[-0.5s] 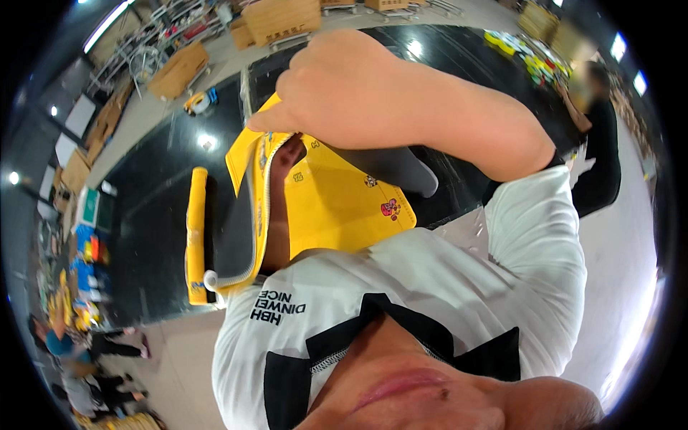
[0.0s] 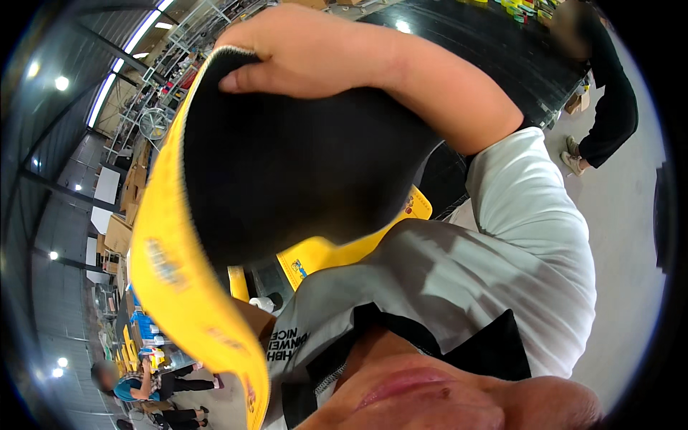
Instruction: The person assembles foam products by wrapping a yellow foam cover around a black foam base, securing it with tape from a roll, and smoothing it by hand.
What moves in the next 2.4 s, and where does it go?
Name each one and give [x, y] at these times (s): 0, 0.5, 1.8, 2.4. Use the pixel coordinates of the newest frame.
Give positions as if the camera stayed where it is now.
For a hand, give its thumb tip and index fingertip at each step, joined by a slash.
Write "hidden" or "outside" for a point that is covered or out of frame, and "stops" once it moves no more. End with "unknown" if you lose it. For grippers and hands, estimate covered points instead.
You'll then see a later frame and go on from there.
yellow foam mat with black backing: [285, 167] [324, 167] [335, 204] [332, 202]
left hand: [135, 275]/[137, 262] [271, 188]/[252, 190] [331, 282]/[326, 272] [312, 257]/[310, 257]
right hand: [229, 83]/[221, 72] [346, 117]/[358, 109] [416, 194]/[414, 169] [390, 204]/[383, 200]

